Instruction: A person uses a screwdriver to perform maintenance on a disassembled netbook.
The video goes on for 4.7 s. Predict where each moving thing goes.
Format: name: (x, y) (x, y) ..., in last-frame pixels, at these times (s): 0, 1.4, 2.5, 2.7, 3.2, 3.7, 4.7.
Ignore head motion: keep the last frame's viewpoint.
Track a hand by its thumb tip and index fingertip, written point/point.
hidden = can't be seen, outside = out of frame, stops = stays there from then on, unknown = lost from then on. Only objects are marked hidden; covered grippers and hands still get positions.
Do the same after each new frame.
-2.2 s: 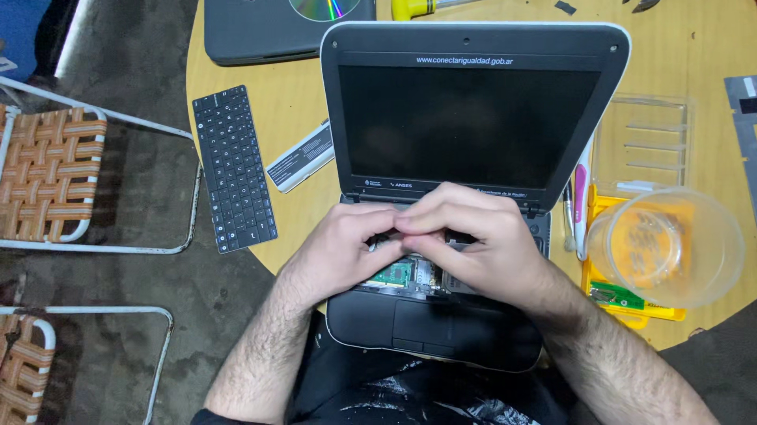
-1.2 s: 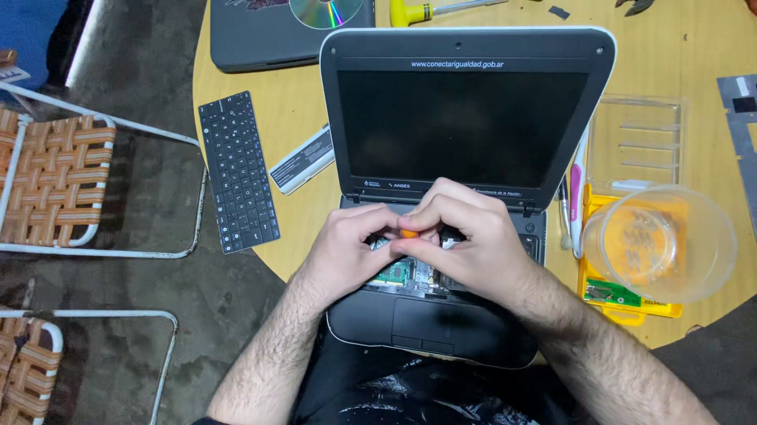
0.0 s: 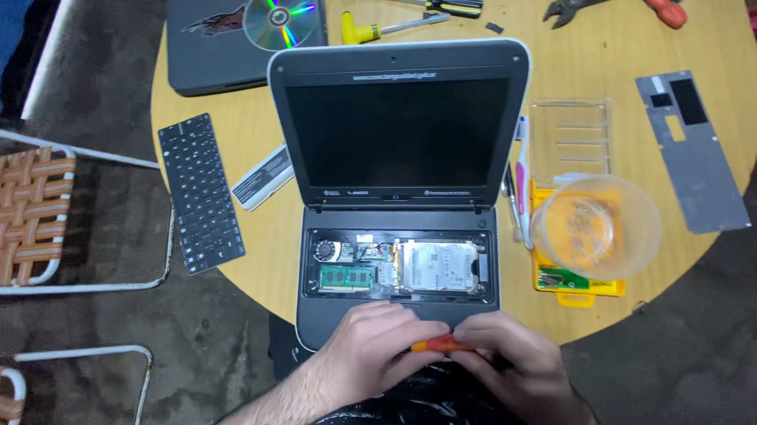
red and orange screwdriver: (438, 344) (431, 342) (442, 342) (447, 347) (507, 351) (506, 326) (492, 320)
left hand: (441, 350)/(445, 334) (419, 349)/(430, 337) (436, 349)/(441, 328) (438, 351)/(445, 331) (430, 346)/(414, 322) (389, 318)/(370, 323) (399, 306)/(372, 325)

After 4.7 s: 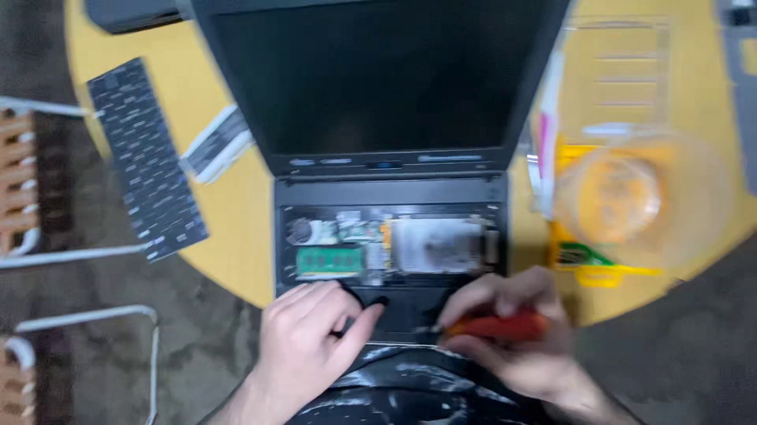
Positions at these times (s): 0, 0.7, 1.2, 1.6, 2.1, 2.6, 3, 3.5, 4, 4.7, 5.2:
red and orange screwdriver: (491, 327) (733, 310) (711, 229) (681, 200) (645, 181) (639, 178) (644, 178) (686, 210) (740, 200) (707, 265) (624, 360)
left hand: (381, 303)/(349, 328) (493, 321)/(462, 317) (578, 289)/(556, 259) (583, 277)/(589, 241) (576, 277)/(585, 245) (579, 277)/(585, 246) (577, 279)/(584, 247) (580, 285)/(586, 253) (587, 302)/(571, 275) (562, 328)/(568, 302) (524, 337)/(533, 343)
right hand: (452, 348)/(507, 307) (706, 319)/outside (680, 227)/(710, 218) (667, 200)/(670, 185) (661, 190)/(656, 183) (657, 191)/(653, 184) (673, 190)/(657, 193) (688, 219)/(679, 213) outside/(756, 181) (729, 256)/(716, 249) (652, 376)/(643, 350)

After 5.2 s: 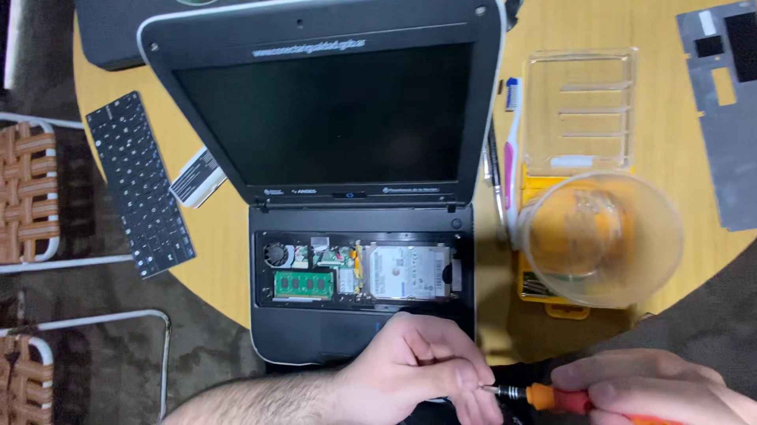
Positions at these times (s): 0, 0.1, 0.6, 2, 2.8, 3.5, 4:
red and orange screwdriver: (574, 401) (560, 400) outside outside (456, 422) outside outside
left hand: (478, 372)/(488, 379) (467, 379)/(475, 378) (401, 412)/(390, 407) outside/(367, 413) (384, 409)/(380, 404) (388, 408)/(384, 411) (398, 409)/(389, 412)
right hand: (599, 420)/(591, 392) outside/(577, 394) outside outside/(459, 421) outside/(443, 405) outside outside

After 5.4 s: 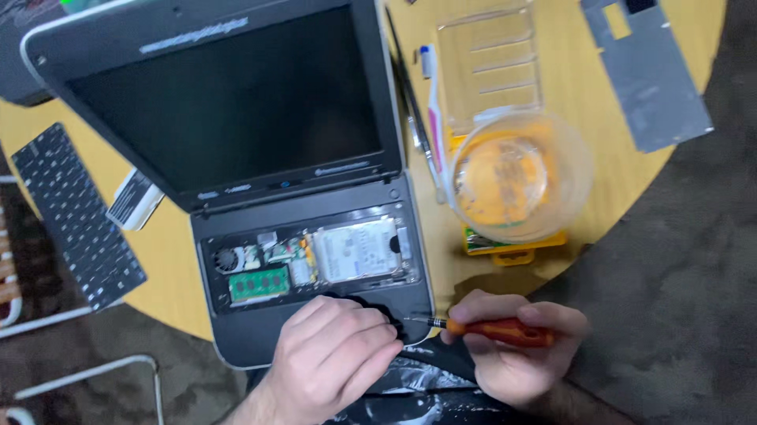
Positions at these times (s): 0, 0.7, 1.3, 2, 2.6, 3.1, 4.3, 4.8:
red and orange screwdriver: (491, 329) (519, 307) (500, 286) (449, 277) (460, 305) (482, 304) (524, 196) (572, 190)
left hand: (401, 347)/(394, 336) (425, 335)/(427, 337) (377, 340)/(363, 339) (384, 340)/(365, 341) (392, 320)/(383, 288) (419, 289)/(416, 289) (481, 223)/(460, 184) (481, 228)/(462, 175)
right hand: (469, 342)/(527, 322) (496, 306)/(561, 299) (480, 297)/(525, 267) (446, 287)/(480, 269) (440, 318)/(495, 296) (497, 306)/(464, 297) (505, 196)/(514, 183) (552, 188)/(570, 173)

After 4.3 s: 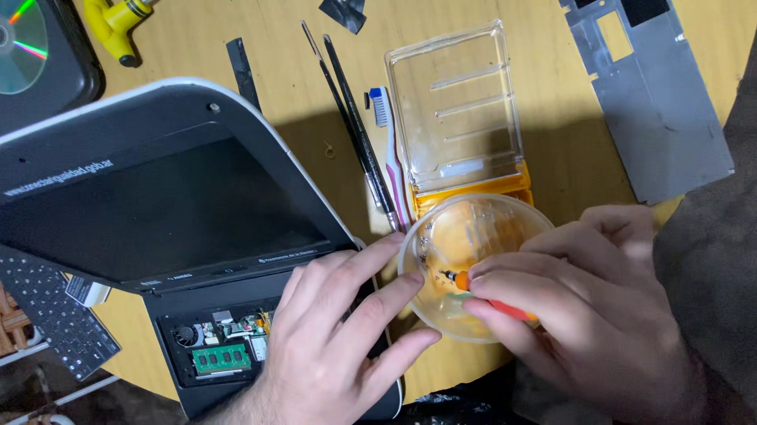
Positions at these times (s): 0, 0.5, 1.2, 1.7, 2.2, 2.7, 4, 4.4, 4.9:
red and orange screwdriver: (491, 300) (550, 291) outside outside (550, 408) (548, 294) (468, 268) (479, 279) (565, 264)
left hand: (438, 336)/(415, 280) (436, 346)/(414, 276) (343, 410)/(341, 413) (390, 404)/(398, 388) (425, 311)/(435, 285) (458, 354)/(377, 208) (453, 348)/(378, 207) (455, 348)/(380, 208) (460, 352)/(406, 223)
right hand: (469, 295)/(478, 283) (527, 283)/(548, 270) outside outside outside/(597, 405) (529, 300)/(532, 277) (474, 288)/(467, 264) (477, 285)/(475, 270) (553, 258)/(547, 243)

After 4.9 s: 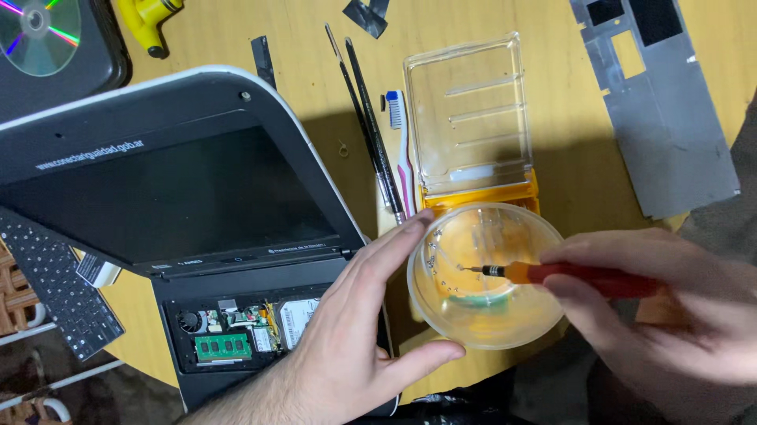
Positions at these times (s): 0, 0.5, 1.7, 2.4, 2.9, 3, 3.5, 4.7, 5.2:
red and orange screwdriver: (568, 277) (587, 274) (378, 411) outside outside outside outside (320, 370) (304, 354)
left hand: (461, 356)/(417, 229) (462, 355)/(418, 231) (265, 400)/(258, 406) (239, 413)/(232, 421) (244, 410)/(236, 417) (245, 408)/(236, 415) (248, 408)/(240, 413) (245, 354)/(226, 334) (246, 361)/(228, 350)
right hand: (556, 271)/(552, 256) (571, 262)/(557, 261) (367, 422)/(407, 376) outside outside outside outside (311, 379)/(320, 349) (297, 362)/(296, 330)

